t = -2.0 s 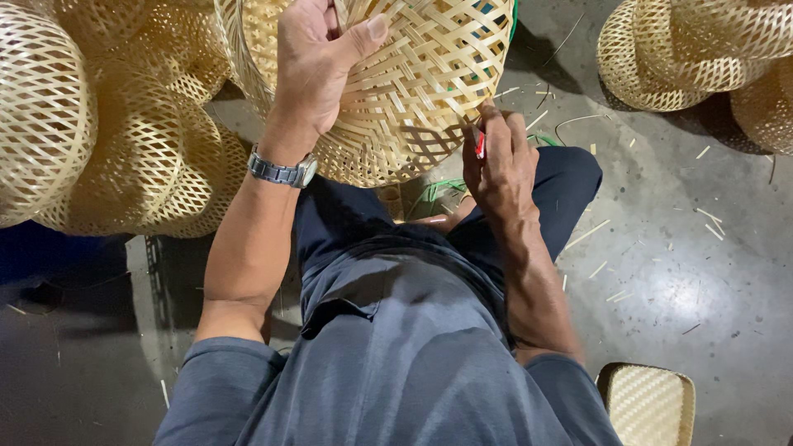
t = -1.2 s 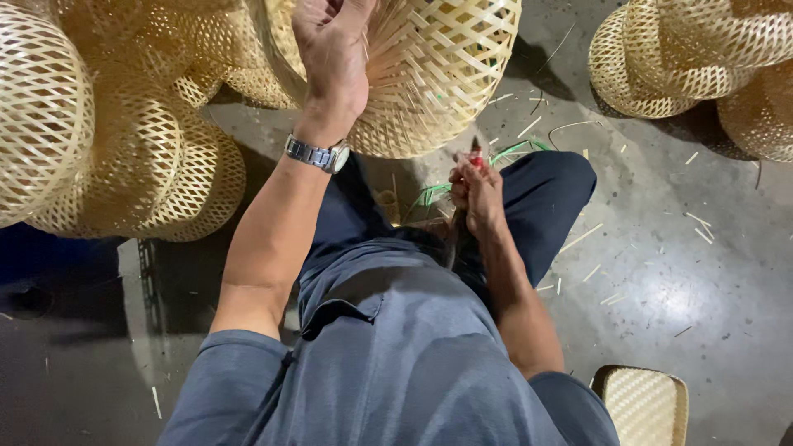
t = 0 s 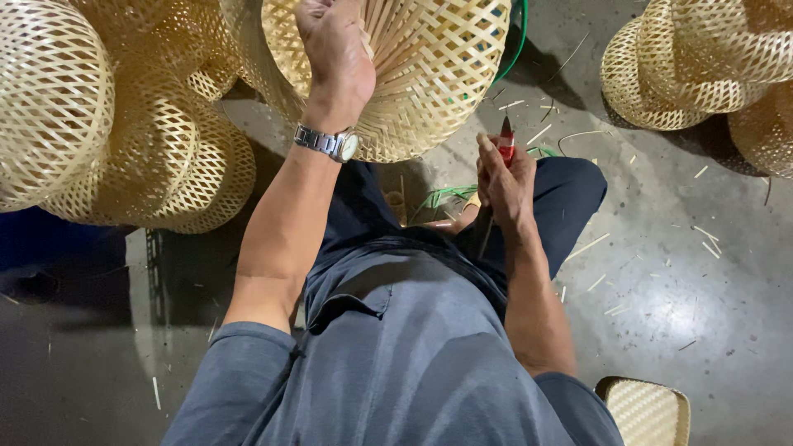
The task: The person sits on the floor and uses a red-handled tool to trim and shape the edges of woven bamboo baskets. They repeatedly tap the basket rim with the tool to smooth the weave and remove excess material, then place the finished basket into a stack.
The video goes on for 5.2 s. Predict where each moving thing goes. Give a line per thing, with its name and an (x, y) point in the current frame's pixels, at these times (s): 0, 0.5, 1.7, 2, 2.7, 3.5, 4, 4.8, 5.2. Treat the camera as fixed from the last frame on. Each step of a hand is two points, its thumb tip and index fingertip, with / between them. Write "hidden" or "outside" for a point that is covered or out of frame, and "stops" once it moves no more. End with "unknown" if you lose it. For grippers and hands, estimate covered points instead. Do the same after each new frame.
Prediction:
round woven bamboo basket: (369, 43) (358, 39) (336, 55) (352, 61) (375, 45) (381, 46) (425, 48) (392, 55) (383, 49)
red-handled knife: (504, 151) (514, 130) (503, 154) (543, 140) (482, 174) (510, 148) (480, 170) (474, 186) (470, 188)
left hand: outside/(345, 24) outside/(368, 9) (413, 42)/(409, 25) (402, 45)/(394, 59) outside/(378, 28) (352, 37)/(359, 32) (362, 67)/(350, 68) (391, 25)/(393, 33) (406, 39)/(407, 25)
right hand: (485, 140)/(479, 151) (488, 120)/(496, 92) (448, 117)/(450, 75) (539, 80)/(550, 46) (487, 145)/(471, 149) (516, 124)/(495, 116) (496, 138)/(469, 146) (480, 154)/(451, 168) (473, 163)/(450, 176)

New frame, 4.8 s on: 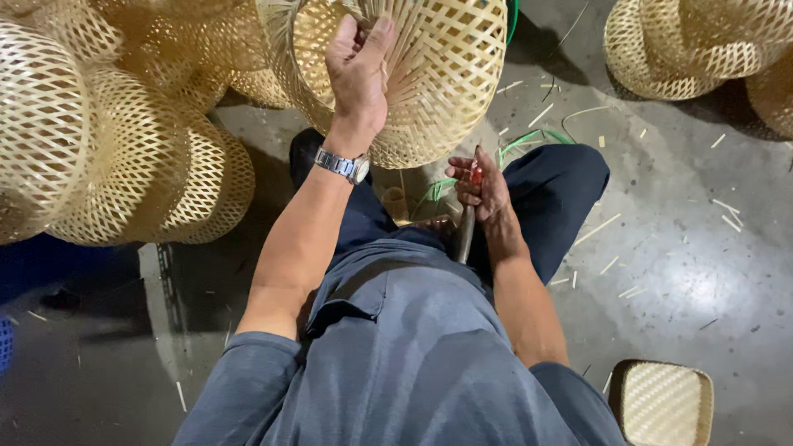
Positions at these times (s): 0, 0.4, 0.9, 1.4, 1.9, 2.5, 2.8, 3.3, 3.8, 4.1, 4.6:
round woven bamboo basket: (384, 52) (374, 46) (349, 22) (337, 23) (368, 61) (375, 76) (390, 96) (400, 114) (412, 124) (392, 98) (384, 88)
red-handled knife: (476, 181) (472, 183) (470, 190) (490, 175) (530, 122) (550, 129) (535, 127) (528, 147) (529, 152) (538, 147) (521, 157)
left hand: (382, 21)/(384, 29) (396, 35)/(398, 20) (412, 61)/(411, 53) (407, 99)/(392, 99) (390, 156)/(371, 149) (379, 174)/(349, 165) (371, 184)/(341, 168) (366, 186)/(338, 172) (410, 149)/(402, 128) (409, 146)/(395, 113) (383, 106)/(368, 94)
right hand: (481, 148)/(452, 164) (474, 158)/(452, 171) (472, 163)/(451, 177) (508, 150)/(472, 155) (496, 131)/(544, 41) (500, 128)/(486, 71) (509, 143)/(475, 107) (508, 165)/(472, 134) (509, 171)/(481, 141) (525, 144)/(523, 104) (511, 158)/(543, 105)

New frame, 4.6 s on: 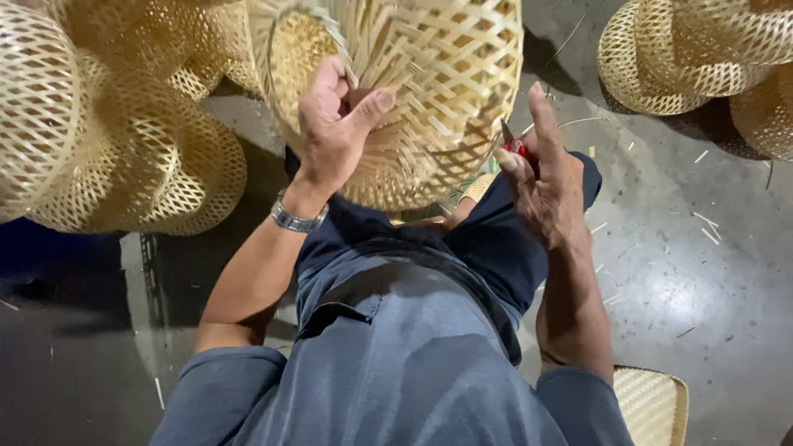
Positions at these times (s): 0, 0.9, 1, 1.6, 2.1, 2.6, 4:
round woven bamboo basket: (387, 77) (384, 76) (383, 76) (411, 74) (381, 67) (338, 54) (386, 43)
red-handled knife: (518, 151) (511, 136) (519, 142) (531, 169) (501, 146) (474, 153) (463, 200)
left hand: (386, 95)/(369, 83) (398, 107)/(382, 80) (397, 109)/(383, 85) (353, 50)/(351, 43) (364, 35)/(359, 33) (384, 60)/(357, 53) (294, 32)/(331, 15)
right hand: (508, 152)/(541, 100) (490, 149)/(513, 77) (489, 148)/(494, 93) (537, 118)/(537, 91) (484, 138)/(519, 92) (468, 104)/(496, 58) (460, 176)/(453, 179)

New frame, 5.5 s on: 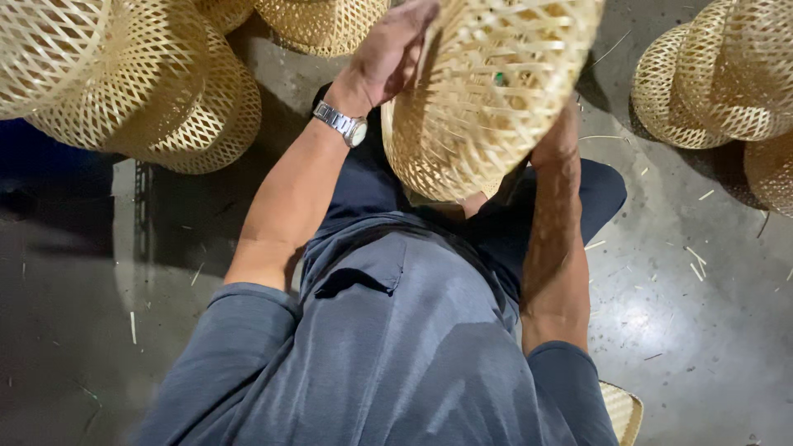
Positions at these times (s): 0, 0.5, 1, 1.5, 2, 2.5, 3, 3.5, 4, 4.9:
round woven bamboo basket: (489, 81) (521, 100) (511, 91) (447, 71) (439, 66) (440, 71) (442, 70) (484, 67) (510, 37) (512, 36)
red-handled knife: hidden hidden hidden (578, 136) (517, 129) (529, 140) (642, 110) (518, 205) (484, 199) (474, 205)
left hand: (428, 16)/(450, 15) (465, 107)/(482, 69) (468, 125)/(483, 58) (478, 107)/(465, 44) (474, 117)/(463, 64) (470, 130)/(458, 74) (460, 125)/(449, 57) (431, 21)/(433, 49) outside/(463, 14) (426, 2)/(446, 26)
right hand: (556, 80)/(526, 83) (566, 83)/(534, 82) (577, 98)/(549, 91) (572, 128)/(608, 87) (496, 147)/(527, 78) (510, 147)/(507, 106) (634, 97)/(670, 74) (532, 143)/(522, 131) (492, 158)/(489, 161) (489, 144)/(469, 142)

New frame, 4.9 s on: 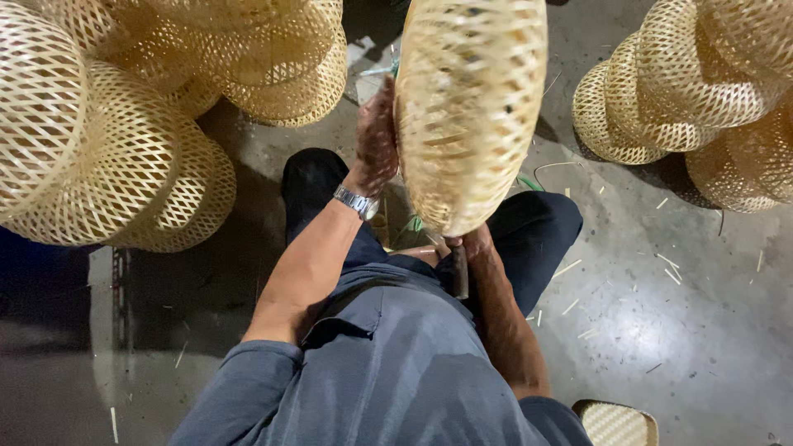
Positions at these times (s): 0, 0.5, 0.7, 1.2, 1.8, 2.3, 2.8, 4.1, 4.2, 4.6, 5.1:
round woven bamboo basket: (471, 99) (456, 92) (452, 88) (440, 88) (435, 85) (424, 82) (427, 109) (457, 113) (469, 109) (440, 100) (377, 110)
red-handled knife: (457, 248) (514, 208) (519, 192) (518, 189) (521, 188) (527, 176) (529, 184) (520, 199) (520, 204) (512, 202) (493, 197)
left hand: (388, 85)/(409, 100) (302, 133)/(319, 92) (313, 120)/(316, 105) (299, 119)/(327, 105) (293, 123)/(319, 106) (282, 114)/(314, 99) (297, 116)/(330, 110) (332, 139)/(323, 112) (333, 149)/(323, 117) (309, 183)/(318, 133) (249, 186)/(276, 156)
right hand: (465, 191)/(446, 189) (549, 177)/(516, 182) (550, 168)/(524, 179) (544, 163)/(514, 165) (542, 163)/(517, 173) (538, 153)/(522, 161) (547, 148)/(529, 171) (547, 175)/(525, 183) (549, 180)/(528, 185) (529, 188)/(506, 185) (480, 201)/(478, 188)

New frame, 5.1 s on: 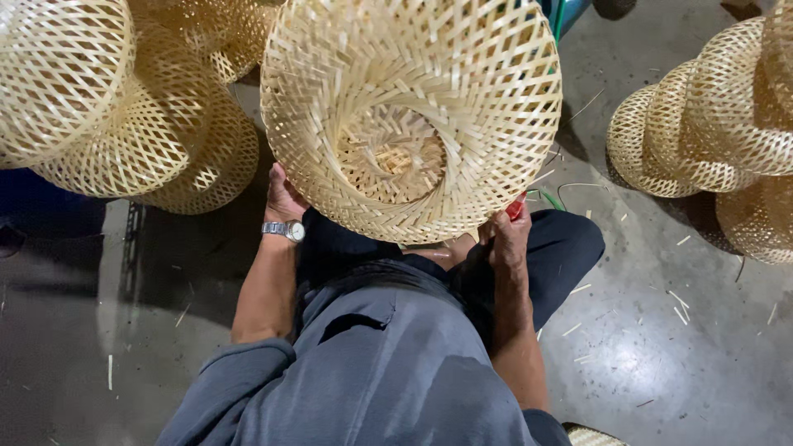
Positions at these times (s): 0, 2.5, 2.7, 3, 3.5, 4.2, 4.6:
red-handled knife: (514, 209) (504, 225) (502, 219) (492, 211) (477, 205) (677, 136) outside
right hand: (501, 212)/(499, 199) (487, 215)/(485, 218) (487, 211)/(487, 212) (482, 208)/(480, 215) (466, 212)/(460, 222) (664, 136)/(674, 147) outside

